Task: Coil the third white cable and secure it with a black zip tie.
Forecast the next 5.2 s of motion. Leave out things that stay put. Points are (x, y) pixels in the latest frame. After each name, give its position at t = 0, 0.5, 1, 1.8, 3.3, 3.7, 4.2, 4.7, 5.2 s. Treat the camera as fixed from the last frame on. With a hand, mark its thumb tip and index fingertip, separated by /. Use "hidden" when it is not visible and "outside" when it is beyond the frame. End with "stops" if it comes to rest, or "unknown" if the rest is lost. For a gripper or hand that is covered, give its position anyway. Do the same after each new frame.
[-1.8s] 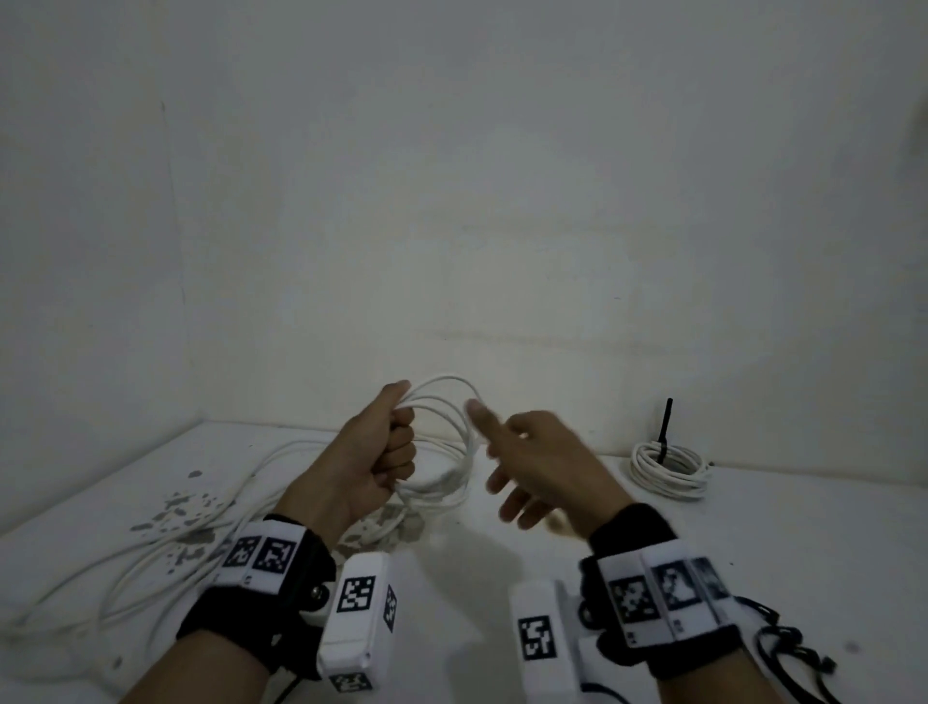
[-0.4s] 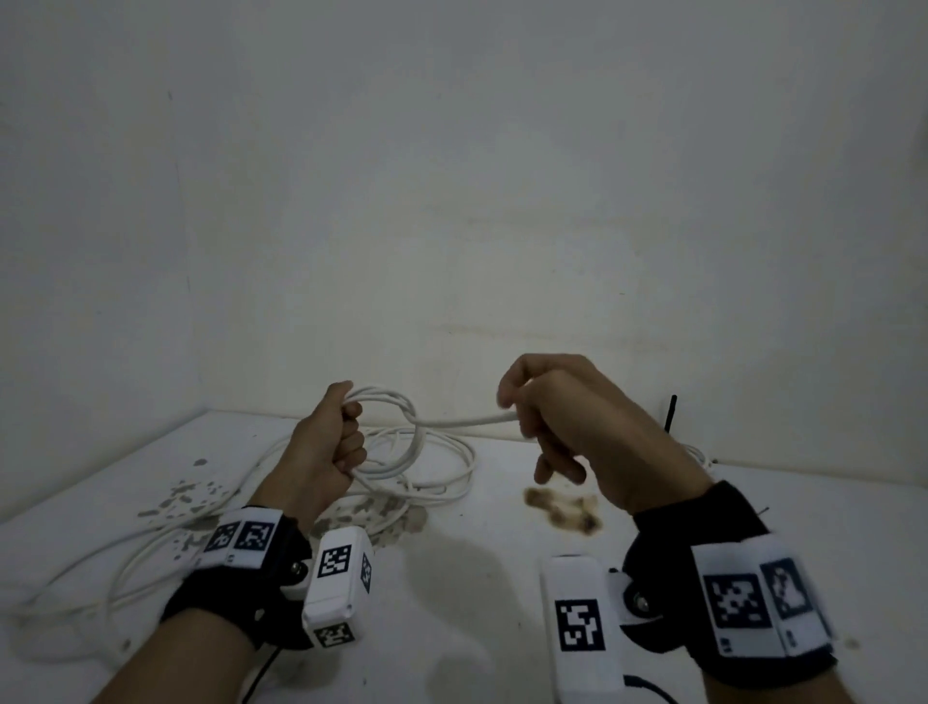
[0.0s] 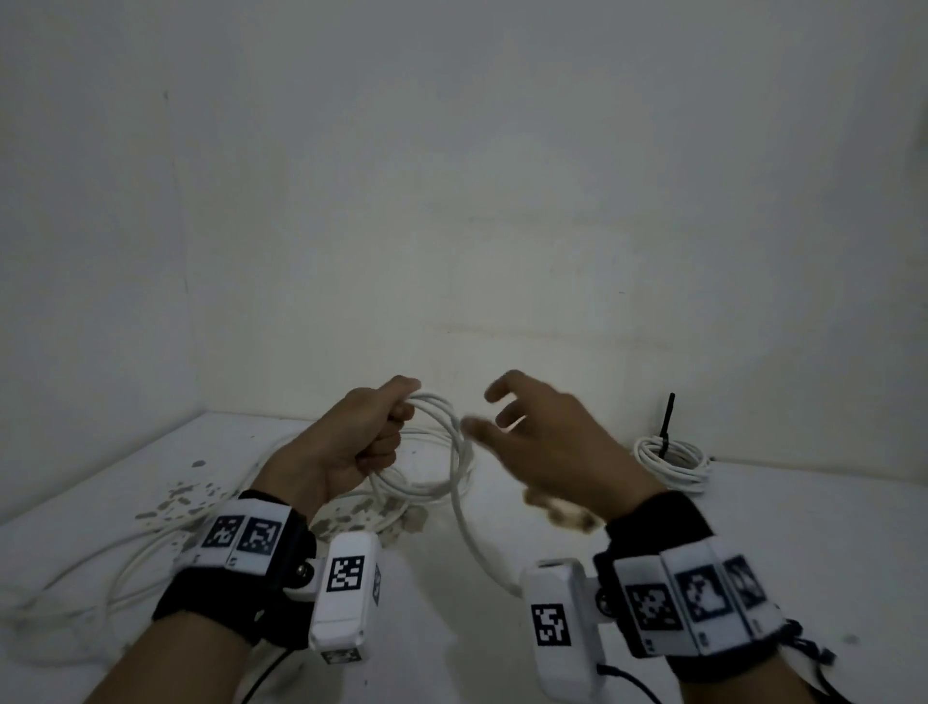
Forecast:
white cable: (428, 450) (465, 467) (459, 457) (395, 414) (414, 417) (417, 417) (448, 402) (452, 411) (458, 477)
left hand: (419, 382)/(394, 412) (474, 384)/(443, 433) (458, 384)/(427, 418) (354, 365)/(345, 390) (379, 362)/(410, 380) (379, 355)/(408, 369) (438, 366)/(457, 389) (427, 343)/(452, 402) (428, 352)/(454, 431)
right hand: (456, 424)/(477, 412) (492, 427)/(506, 423) (478, 411)/(477, 420) (509, 403)/(487, 406) (455, 488)/(457, 485) (408, 493)/(430, 480) (426, 454)/(478, 451) (428, 448)/(467, 448) (454, 412)/(447, 396)

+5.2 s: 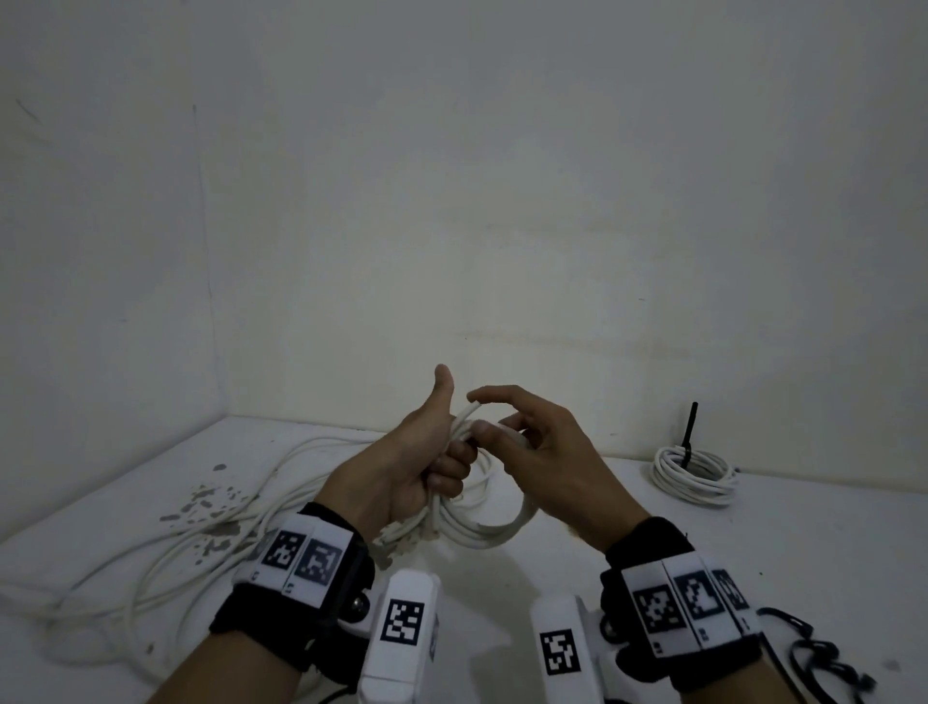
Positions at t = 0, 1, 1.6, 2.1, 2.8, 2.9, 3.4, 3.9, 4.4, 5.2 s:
white cable: (478, 486) (498, 470) (491, 475) (498, 487) (507, 473) (505, 467) (499, 460) (503, 466) (528, 477) (574, 548)
left hand: (448, 359)/(474, 439) (502, 390)/(476, 430) (498, 394)/(474, 438) (510, 404)/(493, 449) (492, 387)/(473, 444) (488, 383)/(471, 438) (488, 393)/(461, 431) (482, 392)/(470, 426) (504, 414)/(513, 452) (564, 480)/(564, 521)
right hand: (474, 420)/(467, 404) (516, 425)/(529, 425) (507, 438)/(507, 421) (523, 438)/(524, 432) (526, 423)/(540, 435) (524, 417)/(541, 432) (517, 414)/(525, 426) (519, 412)/(527, 432) (543, 422)/(557, 431) (722, 511)/(740, 543)

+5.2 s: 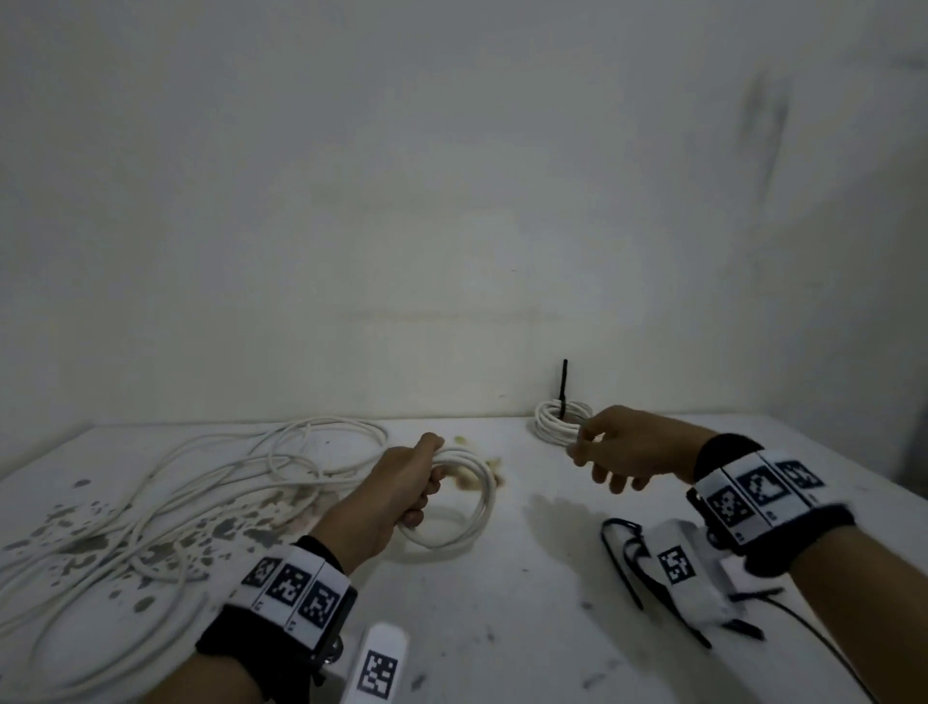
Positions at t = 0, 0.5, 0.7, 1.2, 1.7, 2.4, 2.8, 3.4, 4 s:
white cable: (450, 498) (569, 516) (575, 515) (561, 516) (520, 511) (525, 532) (536, 516) (519, 514) (519, 511)
black zip tie: hidden (662, 554) (665, 558) (623, 461) (536, 456) (514, 474) (522, 452) (498, 446) (521, 427)
left hand: (440, 440)/(438, 476) (557, 452)/(558, 490) (565, 452)/(569, 490) (538, 460)/(547, 477) (504, 452)/(509, 465) (508, 466)/(511, 482) (512, 449)/(516, 474) (499, 423)/(517, 450) (510, 426)/(526, 444)
right hand: (569, 446)/(584, 470) (660, 540)/(692, 556) (661, 554)/(702, 567) (619, 432)/(624, 457) (546, 441)/(546, 465) (525, 501)/(525, 493) (535, 475)/(540, 479) (509, 485)/(511, 476) (526, 425)/(527, 425)

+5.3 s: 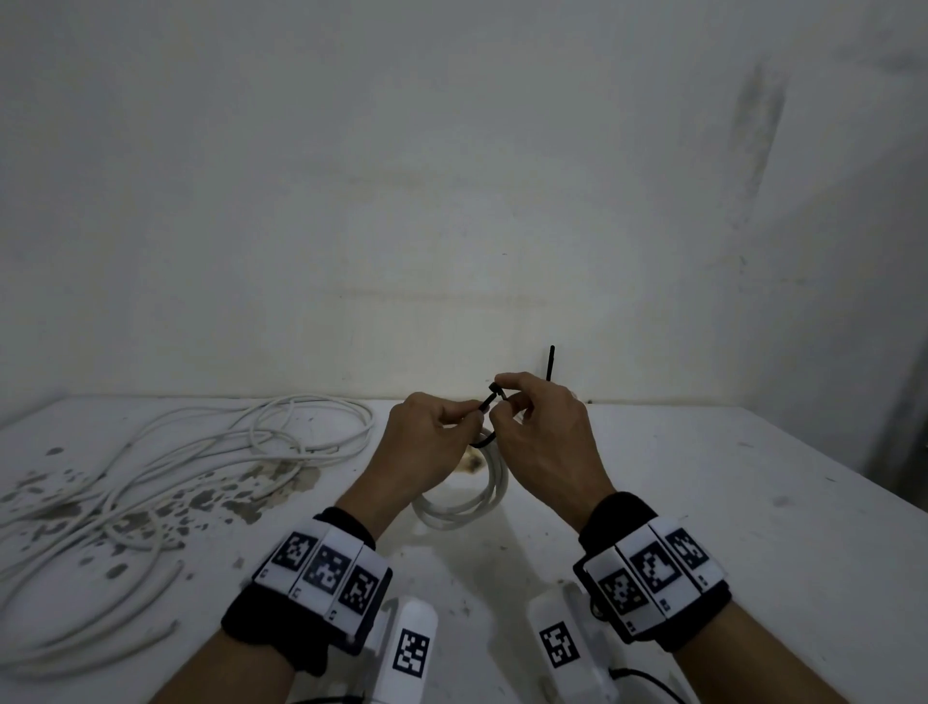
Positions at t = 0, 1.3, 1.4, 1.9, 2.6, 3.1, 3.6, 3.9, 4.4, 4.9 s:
white cable: (464, 488) (456, 481) (455, 479) (478, 453) (477, 465) (441, 476) (472, 480) (459, 455) (469, 428) (487, 410)
black zip tie: (489, 408) (482, 406) (482, 405) (488, 392) (475, 403) (438, 415) (475, 392) (449, 398) (462, 376) (480, 373)
left hand: (478, 408)/(492, 400) (475, 392)/(491, 397) (477, 390)/(494, 397) (468, 360)/(494, 414) (457, 372)/(463, 430) (422, 384)/(438, 435) (448, 390)/(466, 442) (426, 384)/(449, 426) (430, 397)/(459, 420) (460, 411)/(463, 425)
right hand: (505, 398)/(493, 376) (464, 435)/(476, 388) (462, 433)/(475, 392) (472, 415)/(481, 387) (477, 386)/(471, 374) (459, 422)/(454, 426) (494, 346)/(485, 345) (455, 360)/(474, 337) (491, 448)/(485, 458) (507, 415)/(504, 418)

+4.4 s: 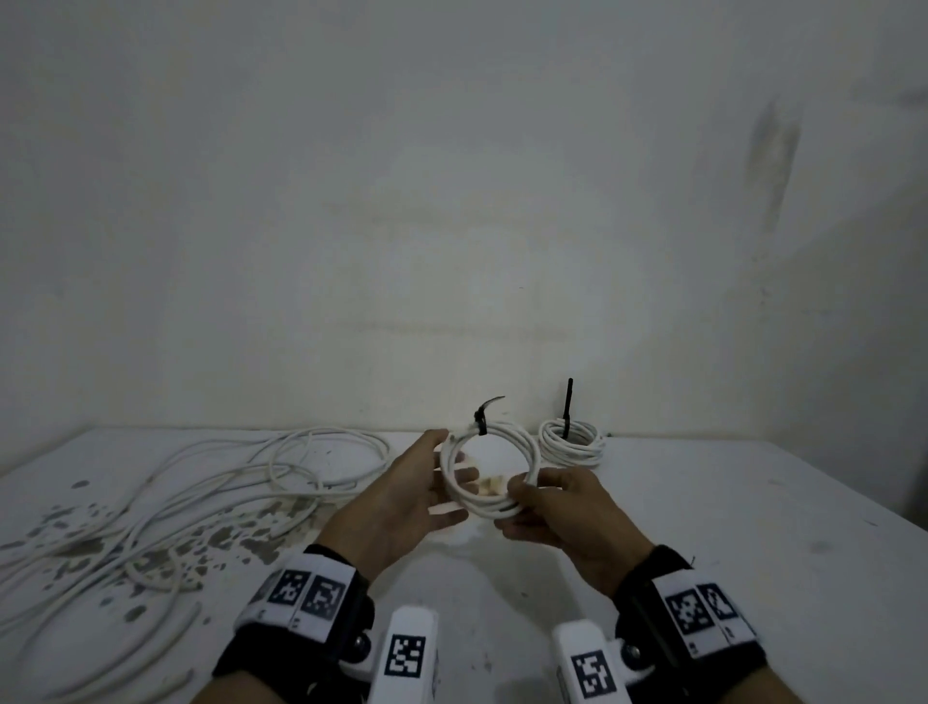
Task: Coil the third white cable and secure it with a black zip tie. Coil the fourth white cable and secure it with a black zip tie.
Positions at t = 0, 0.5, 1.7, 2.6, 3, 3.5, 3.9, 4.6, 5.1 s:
white cable: (490, 469) (506, 446) (477, 445) stops
long white cable: hidden hidden (234, 496) (126, 460) (227, 272) (258, 245) (245, 272) (342, 435) (399, 395)
left hand: (449, 434)/(478, 459) (478, 445)/(480, 460) (188, 482)/(190, 494) (124, 505)/(103, 551) (145, 369)/(96, 417) (190, 390)/(137, 426) (149, 347)/(153, 357) (346, 395)/(334, 418) (386, 368)/(351, 420)
right hand: (512, 488)/(505, 498) (526, 449)/(523, 452) (255, 543)/(253, 544) (147, 413)/(222, 420) (294, 214)/(353, 240) (348, 194)/(370, 194) (346, 344)/(347, 333) (330, 413)/(340, 420) (411, 357)/(451, 368)

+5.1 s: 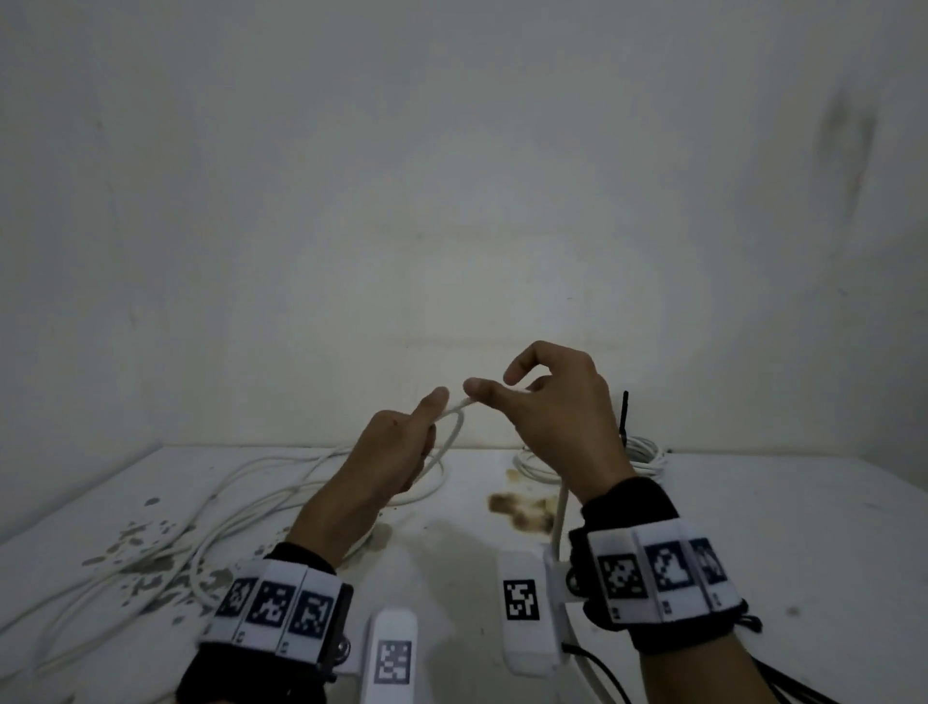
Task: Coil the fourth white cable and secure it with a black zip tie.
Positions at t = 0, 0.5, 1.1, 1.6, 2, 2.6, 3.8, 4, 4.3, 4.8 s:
long white cable: (454, 414) (451, 404) (456, 409) (447, 410) (405, 409) (435, 426) (384, 424) (382, 421) (360, 436) (343, 432)
left hand: (441, 387)/(408, 441) (432, 381)/(394, 437) (434, 403)/(392, 453) (411, 410)/(375, 463) (353, 382)/(331, 430) (401, 383)/(371, 435) (351, 390)/(305, 430) (341, 386)/(297, 431) (318, 401)/(275, 440) (296, 404)/(260, 446)
right hand: (468, 376)/(509, 386) (527, 355)/(507, 350) (546, 353)/(529, 344) (543, 349)/(527, 341) (468, 410)/(464, 416) (441, 440)/(455, 424) (510, 369)/(538, 409) (498, 376)/(526, 415) (501, 405)/(516, 426) (491, 347)/(517, 384)

